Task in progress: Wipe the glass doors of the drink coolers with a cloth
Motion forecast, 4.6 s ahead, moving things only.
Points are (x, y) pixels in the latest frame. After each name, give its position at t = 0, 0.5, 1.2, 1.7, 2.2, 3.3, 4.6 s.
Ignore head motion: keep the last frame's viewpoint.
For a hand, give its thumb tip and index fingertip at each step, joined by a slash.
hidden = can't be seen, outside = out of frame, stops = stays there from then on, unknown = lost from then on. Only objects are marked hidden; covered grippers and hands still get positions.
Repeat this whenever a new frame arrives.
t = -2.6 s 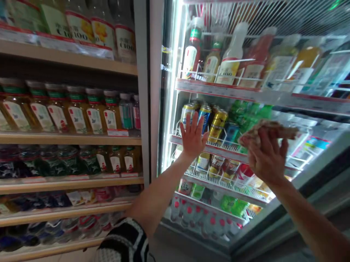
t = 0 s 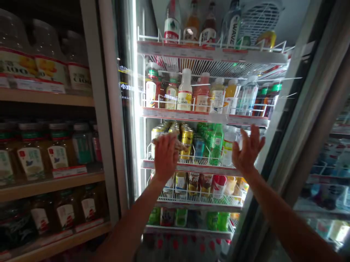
beige cloth: (171, 141) (173, 131) (185, 128) (187, 131) (145, 111) (210, 121) (201, 129)
left hand: (171, 151)/(169, 137) (178, 147)/(179, 134) (180, 138)/(183, 125) (185, 140)/(189, 128) (162, 123)/(159, 109) (201, 127)/(207, 115) (190, 137)/(197, 126)
right hand: (232, 145)/(238, 132) (245, 144)/(253, 131) stops

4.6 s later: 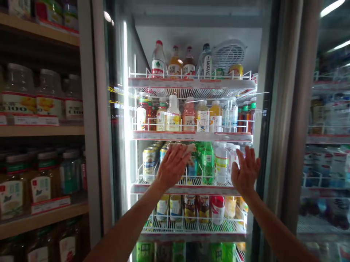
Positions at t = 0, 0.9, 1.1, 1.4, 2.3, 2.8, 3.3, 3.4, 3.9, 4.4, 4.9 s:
beige cloth: (187, 151) (159, 141) (166, 139) (149, 132) (168, 119) (172, 122) (172, 131) (172, 126) (197, 113) (171, 114) (138, 116)
left hand: (176, 158)/(182, 148) (164, 152)/(165, 139) (170, 154)/(171, 142) (164, 149)/(163, 137) (182, 139)/(183, 126) (175, 135)/(175, 119) (173, 149)/(161, 124) (160, 141)/(149, 119) (146, 130)/(132, 114) (146, 131)/(132, 114) (130, 139)/(120, 124)
right hand: (233, 163)/(237, 150) (233, 163)/(236, 150) (233, 163)/(236, 150) (233, 163)/(236, 150) (222, 156)/(226, 142) (222, 156)/(226, 143) (168, 142)/(165, 127) (168, 140)/(166, 125) (196, 125)/(198, 110) (176, 122)/(174, 108) (141, 117)/(135, 103)

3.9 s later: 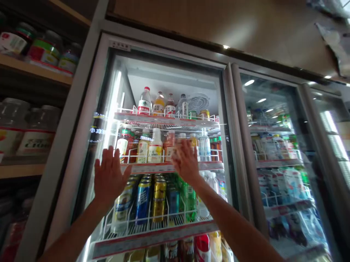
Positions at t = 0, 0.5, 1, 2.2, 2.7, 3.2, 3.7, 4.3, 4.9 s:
beige cloth: (180, 147) (157, 148) (124, 151) (181, 174) (211, 170) (224, 177) (196, 171) (196, 209) (224, 180)
left hand: (131, 165)/(118, 149) (131, 166)/(118, 149) (110, 177)/(102, 160) (153, 188)/(151, 172) (173, 196)/(173, 181) (171, 207)/(173, 190) (159, 223)/(158, 203) (168, 227)/(165, 207) (167, 229)/(166, 208)
right hand: (180, 158)/(181, 144) (162, 155)/(160, 143) (127, 152)/(123, 138) (185, 175)/(179, 165) (211, 178)/(207, 167) (221, 189)/(220, 176) (195, 194)/(189, 181) (200, 212)/(192, 203) (222, 197)/(218, 184)

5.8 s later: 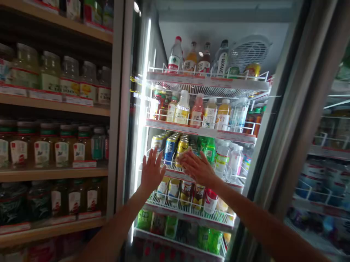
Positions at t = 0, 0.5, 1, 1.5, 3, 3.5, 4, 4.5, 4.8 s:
beige cloth: (186, 157) (187, 130) (169, 135) (140, 145) (217, 156) (238, 171) (209, 160) (188, 158) (204, 157)
left hand: (164, 164)/(162, 151) (153, 160)/(150, 147) (143, 157)/(141, 145) (129, 158)/(124, 144) (154, 163)/(151, 149) stops
right hand: (189, 162)/(183, 153) (181, 149)/(178, 138) (166, 149)/(162, 138) (143, 148)/(136, 138) (212, 167)/(214, 155) (224, 173)/(233, 164) (202, 169)/(207, 157) (192, 167)/(191, 156) (199, 166)/(202, 155)

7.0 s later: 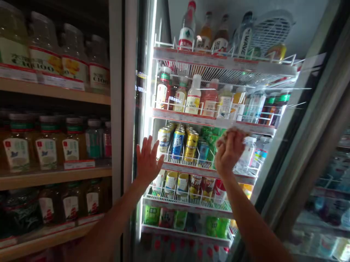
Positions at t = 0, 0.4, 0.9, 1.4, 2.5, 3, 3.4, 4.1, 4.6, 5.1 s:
beige cloth: (231, 136) (231, 130) (180, 133) (149, 134) (221, 138) (233, 128) (205, 116) (210, 119) (202, 108) (178, 121)
left hand: (163, 155)/(159, 141) (163, 154)/(158, 139) (158, 154)/(151, 139) (141, 155)/(132, 140) (201, 160)/(195, 143) (234, 143)/(234, 127) (210, 131)/(207, 115) (215, 130)/(212, 118) (213, 120)/(209, 106) (194, 125)/(190, 112)
right hand: (216, 147)/(222, 135) (215, 141)/(222, 128) (180, 146)/(177, 133) (150, 144)/(142, 133) (210, 150)/(213, 137) (254, 138)/(266, 121) (254, 141)/(266, 126) (254, 142)/(264, 127) stops

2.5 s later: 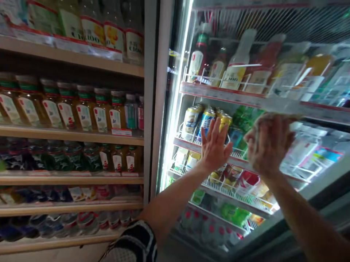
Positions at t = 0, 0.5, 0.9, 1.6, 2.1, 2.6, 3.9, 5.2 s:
beige cloth: (271, 122) (296, 109) (254, 88) (260, 95) (254, 76) (216, 94) (216, 112) hidden
left hand: (235, 144)/(233, 123) (292, 131)/(301, 107) (256, 111)/(258, 87) (264, 110)/(264, 92) (266, 95)/(265, 74) (235, 101)/(233, 82) (225, 130)/(227, 115) unknown
right hand: (249, 136)/(256, 120) (335, 127)/outside (331, 132)/outside (330, 134)/outside (329, 133)/outside (327, 134)/outside (329, 135)/(349, 115) unknown

